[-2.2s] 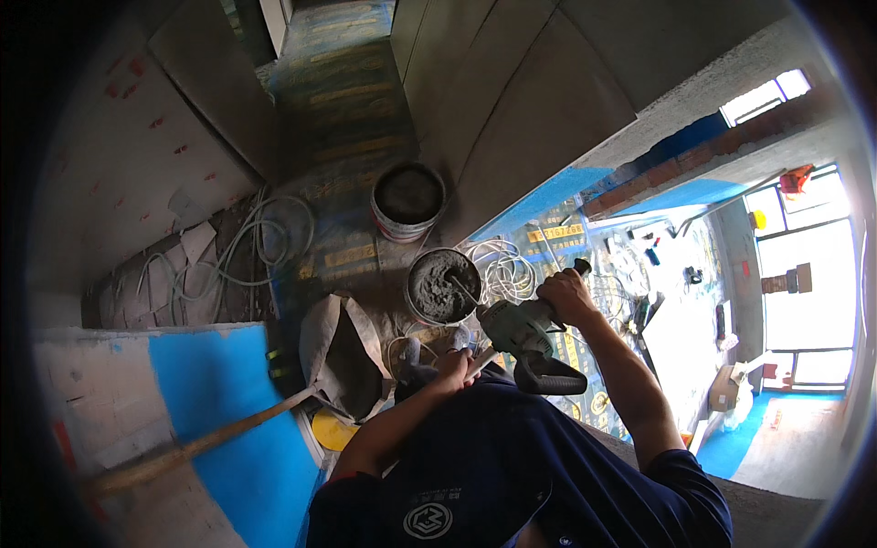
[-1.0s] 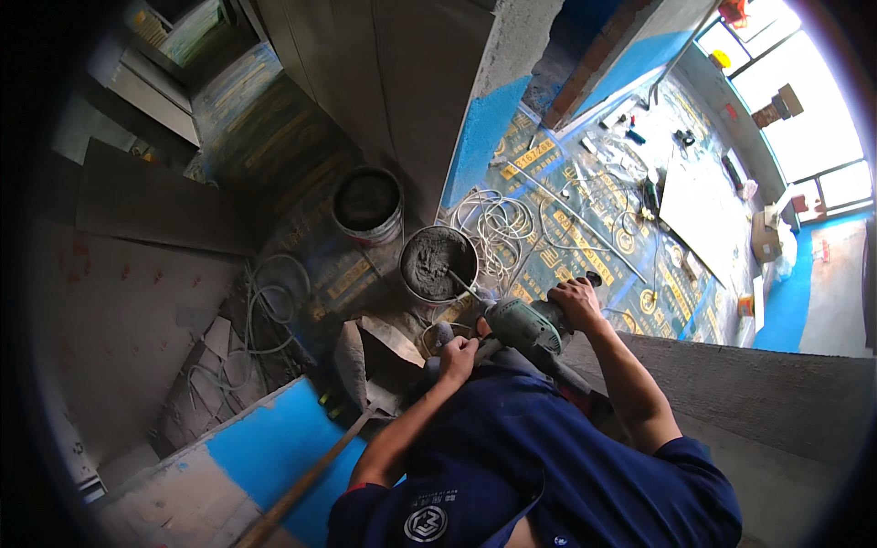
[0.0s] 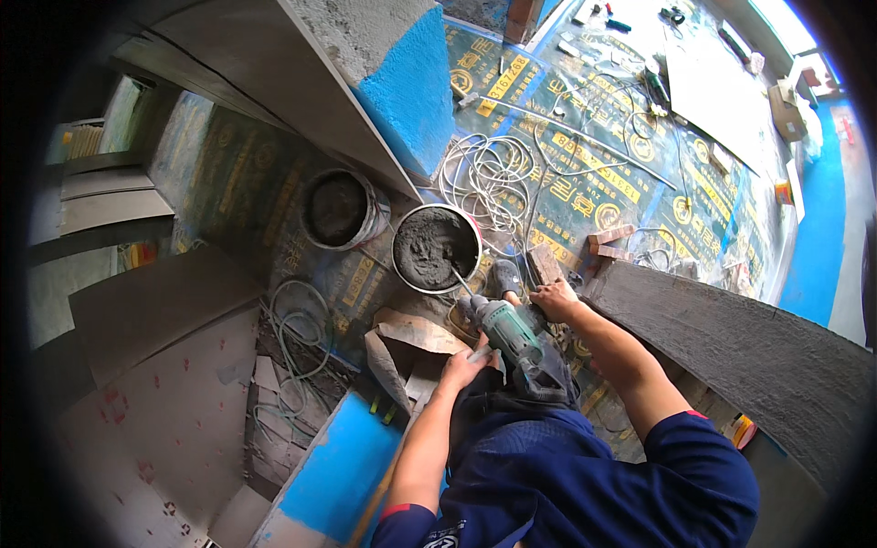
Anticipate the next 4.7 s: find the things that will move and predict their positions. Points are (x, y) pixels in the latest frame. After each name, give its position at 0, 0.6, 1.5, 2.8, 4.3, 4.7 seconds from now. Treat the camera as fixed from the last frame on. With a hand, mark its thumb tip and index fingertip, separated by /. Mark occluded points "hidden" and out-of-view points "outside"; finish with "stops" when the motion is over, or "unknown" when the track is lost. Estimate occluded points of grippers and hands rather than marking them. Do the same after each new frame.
green electric mortar mixer: (504, 329) (498, 353) (504, 364) (519, 367) (524, 355) (522, 353)
left hand: (489, 356)/(478, 361) (477, 380)/(468, 374) (486, 387)/(473, 379) (505, 393)/(501, 382) (515, 390)/(505, 359) (515, 394)/(504, 377)
right hand: (543, 308)/(537, 303) (532, 336)/(526, 330) (535, 346)/(531, 340) (548, 345)/(547, 342) (557, 342)/(554, 337) (563, 334)/(558, 329)

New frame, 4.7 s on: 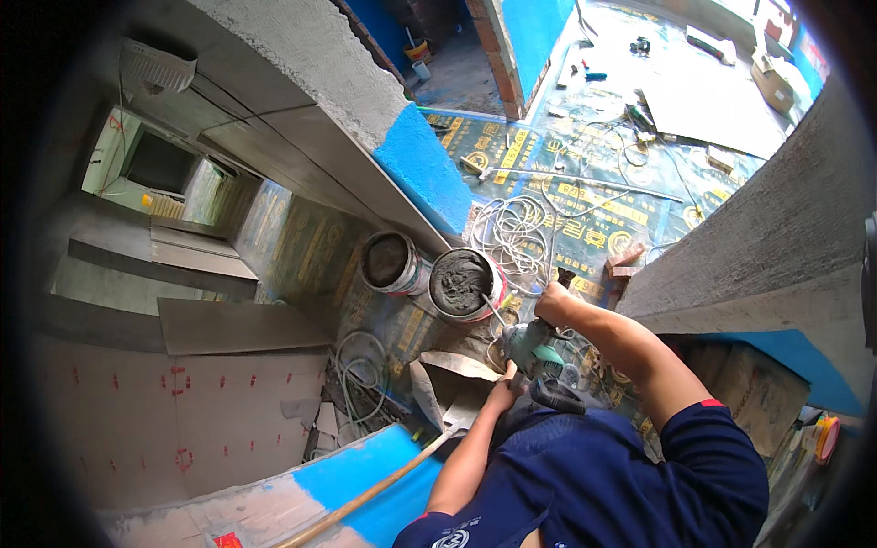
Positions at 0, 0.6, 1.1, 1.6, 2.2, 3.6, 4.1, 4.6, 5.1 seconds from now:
green electric mortar mixer: (523, 344) (500, 333) (488, 328) (487, 331) (482, 326) (484, 310) (488, 310) (485, 318) (479, 317)
left hand: (524, 388)/(517, 376) (480, 365)/(478, 369) (449, 348)/(449, 351) (441, 336)/(434, 340) (434, 325)/(425, 331) (440, 321)/(436, 326) (446, 326)/(442, 329) (457, 336)/(452, 339) (450, 331)/(443, 333)
right hand: (553, 317)/(550, 315) (542, 315)/(533, 302) (530, 319)/(527, 311) (529, 331)/(527, 323) (522, 328)/(520, 322) (528, 300)/(525, 293) (532, 296)/(528, 287) (521, 299)/(520, 297) (512, 300)/(511, 298)

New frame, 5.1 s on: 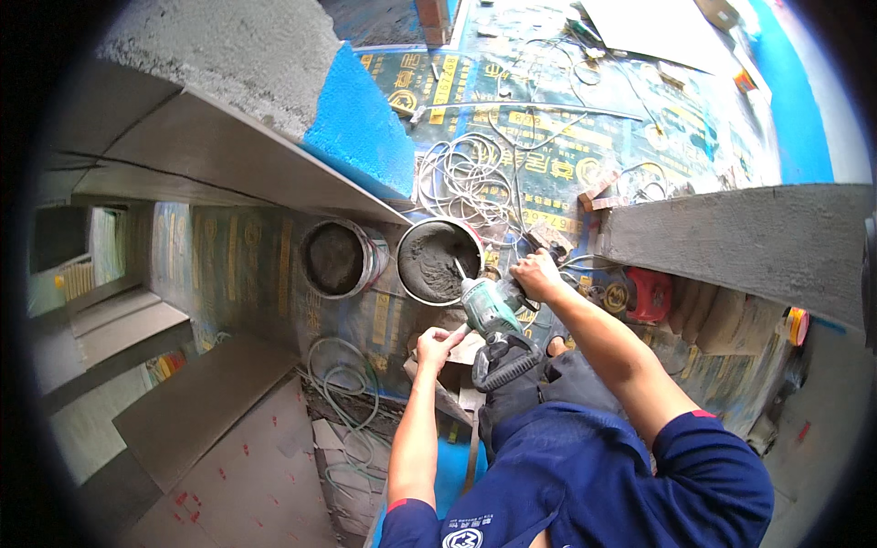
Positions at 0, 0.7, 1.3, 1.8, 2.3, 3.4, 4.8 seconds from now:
green electric mortar mixer: (489, 308) (475, 343) (476, 320) (498, 337) (503, 307) (503, 283) (497, 284)
left hand: (460, 334)/(449, 337) (379, 288)/(380, 307) (387, 264)/(399, 276) (382, 296)/(389, 313) (391, 309)/(399, 323) (460, 347)/(466, 355) (432, 351)/(444, 367)
right hand: (524, 280)/(521, 278) (526, 372)/(534, 347) (509, 353)/(517, 333) (551, 361)/(550, 342) (560, 306)/(555, 291) (531, 241)/(523, 237) (533, 237)/(518, 231)

